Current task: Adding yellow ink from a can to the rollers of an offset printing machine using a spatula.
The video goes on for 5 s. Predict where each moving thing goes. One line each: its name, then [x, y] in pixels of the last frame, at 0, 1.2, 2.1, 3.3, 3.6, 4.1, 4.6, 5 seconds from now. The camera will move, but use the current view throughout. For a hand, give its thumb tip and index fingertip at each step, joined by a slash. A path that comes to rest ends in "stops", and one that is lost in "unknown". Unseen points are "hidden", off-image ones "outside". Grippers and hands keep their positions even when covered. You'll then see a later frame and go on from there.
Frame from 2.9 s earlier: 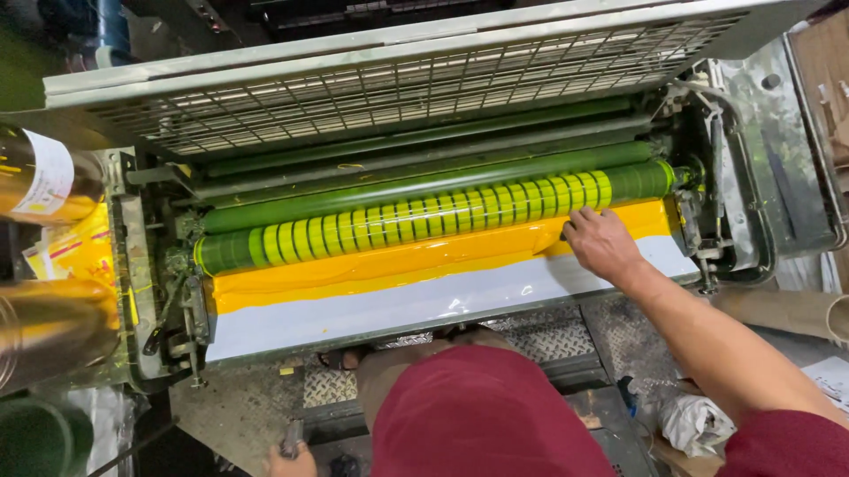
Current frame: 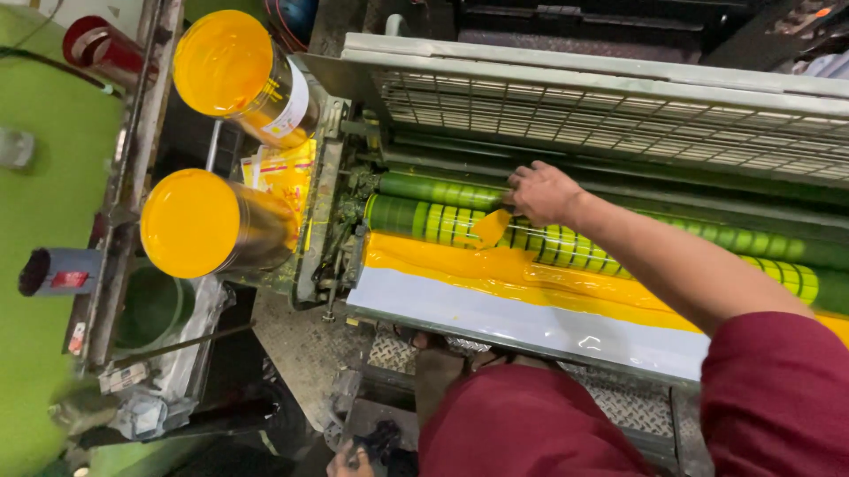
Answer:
ink spatula with dark handle: [501, 217] [504, 260] [658, 254] [703, 263] [584, 210] [190, 183] [156, 185] [209, 199]
left hand: [353, 436]/[345, 441] [357, 440]/[350, 435] [381, 424]/[373, 417] [389, 398]/[371, 393] [379, 380]/[369, 369] [304, 310]/[285, 295] [246, 283]/[206, 268] [248, 287]/[220, 266]
right hand: [516, 217]/[514, 203] [519, 250]/[518, 245] [690, 238]/[665, 232] [705, 262]/[707, 250] [604, 227]/[608, 213] [217, 176]/[193, 157] [167, 175]/[164, 164] [218, 195]/[216, 182]

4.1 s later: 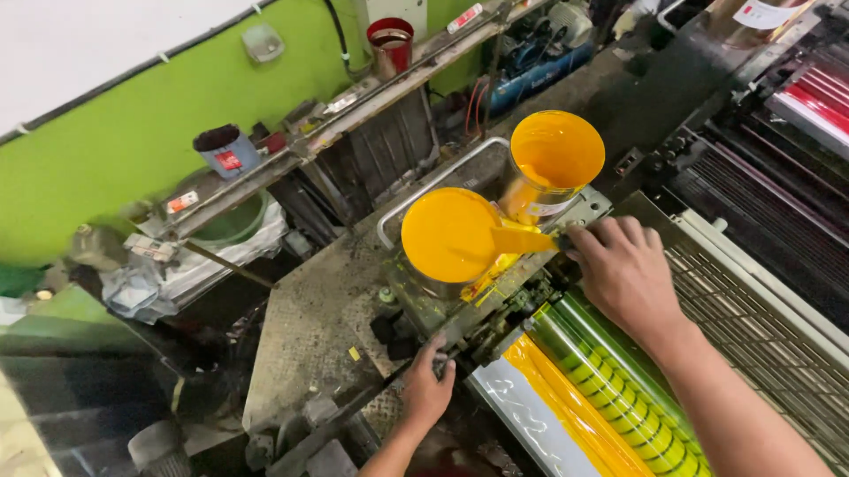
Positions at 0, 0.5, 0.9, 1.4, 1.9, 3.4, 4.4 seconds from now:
ink spatula with dark handle: [544, 242] [484, 210] [495, 242] [485, 281] [490, 248] [476, 261] outside
left hand: [451, 366]/[442, 339] [440, 313]/[414, 274] [437, 316]/[424, 280] [424, 314]/[412, 269] [405, 324]/[392, 286] [407, 342]/[396, 309] unknown
right hand: [576, 257]/[571, 231] [507, 214]/[507, 204] [513, 248]/[511, 235] [496, 296]/[498, 296] [504, 257]/[504, 259] [483, 276]/[480, 280] outside

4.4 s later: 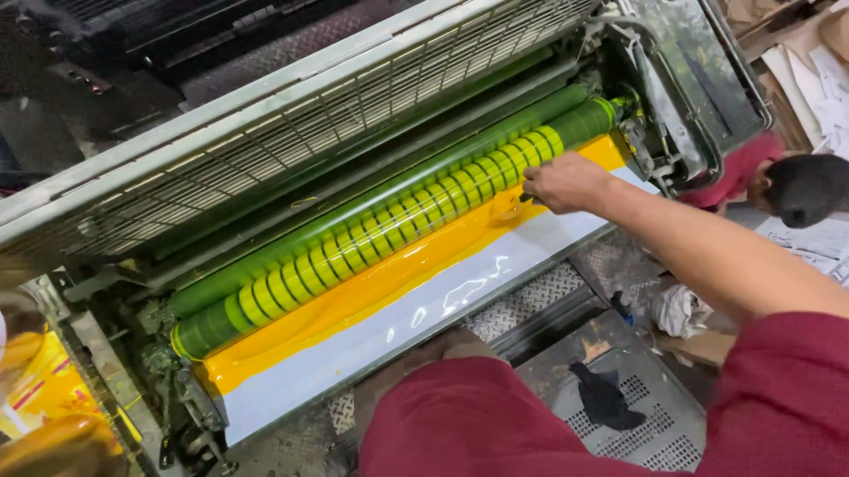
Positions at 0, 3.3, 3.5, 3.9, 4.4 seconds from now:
ink spatula with dark handle: [520, 201] [460, 257] [460, 275] [210, 292] outside
right hand: [535, 206]/[538, 193] [479, 275]/[473, 271] [481, 283]/[471, 280] [237, 292]/[231, 273] outside

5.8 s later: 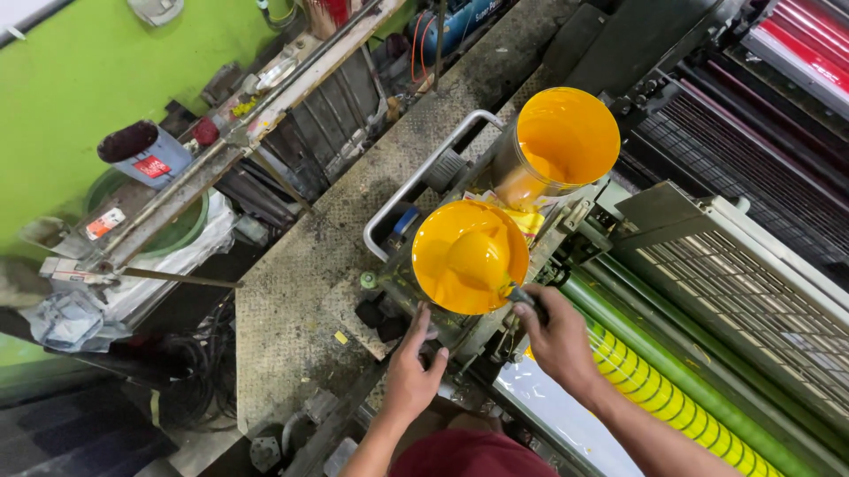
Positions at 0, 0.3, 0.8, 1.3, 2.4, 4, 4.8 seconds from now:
ink spatula with dark handle: [503, 285] [530, 259] [500, 281] [521, 270] outside outside [733, 425]
left hand: [445, 351]/[424, 305] [434, 354]/[414, 310] [433, 357]/[412, 318] [439, 368]/[422, 333] [424, 429]/[408, 407] [436, 476]/[424, 457] unknown
right hand: [517, 305]/[524, 295] [553, 279]/[569, 265] [522, 295]/[514, 309] [533, 295]/[548, 281] outside outside/[790, 466] [747, 430]/[743, 412]

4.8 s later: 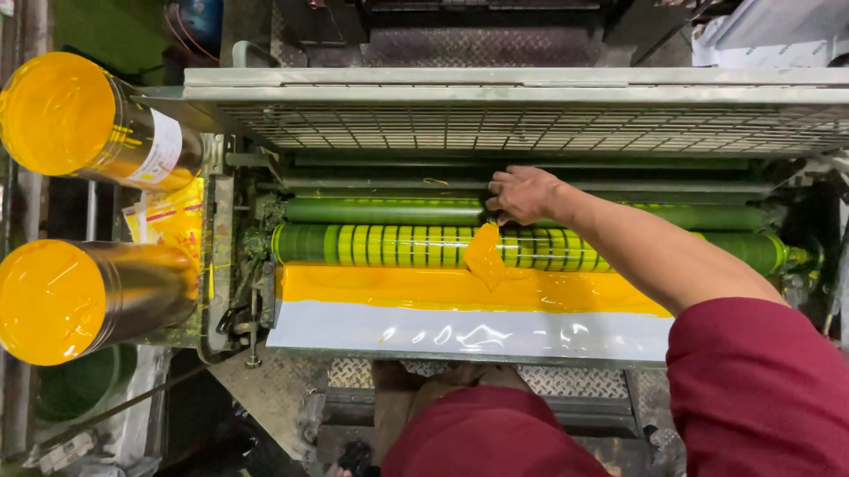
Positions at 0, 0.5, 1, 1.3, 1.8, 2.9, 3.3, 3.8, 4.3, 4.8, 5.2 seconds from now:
ink spatula with dark handle: [491, 231] [519, 229] [381, 226] [51, 247] outside [106, 311] [92, 290] [73, 294] [65, 291] [63, 281] [57, 290]
right hand: [499, 228]/[497, 211] [540, 229]/[543, 212] [399, 234]/[408, 211] [77, 247]/[66, 211] outside [107, 323]/[141, 316] [109, 312]/[116, 287] [93, 295]/[108, 316] [84, 310]/[98, 290] [82, 297]/[94, 285] [84, 287]/[95, 324]

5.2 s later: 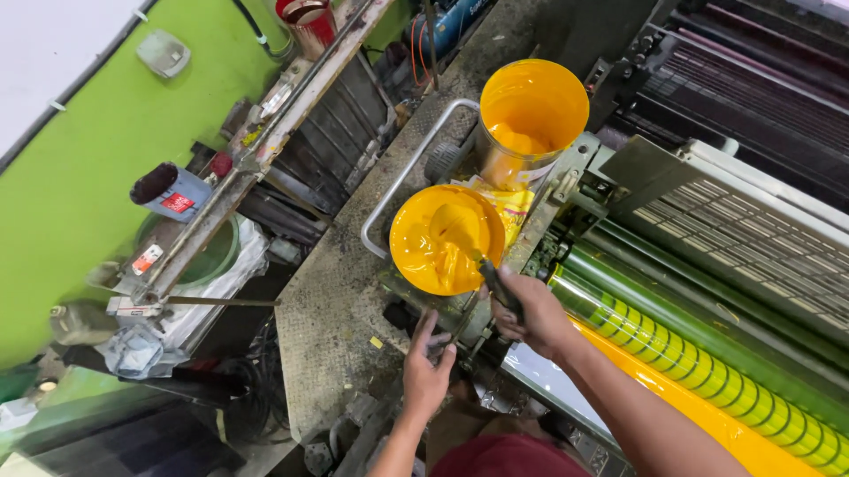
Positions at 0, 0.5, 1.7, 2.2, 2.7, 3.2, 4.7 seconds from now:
ink spatula with dark handle: [476, 256] [626, 385] outside outside outside outside [586, 222]
left hand: [452, 347]/[434, 312] [479, 373]/[471, 350] [455, 381]/[450, 384] [470, 383]/[466, 377] [477, 363]/[468, 376] [468, 371]/[462, 378] [465, 331]/[435, 307]
right hand: [506, 268]/[484, 299] [632, 415]/[643, 404] outside outside outside outside [620, 232]/[622, 209]

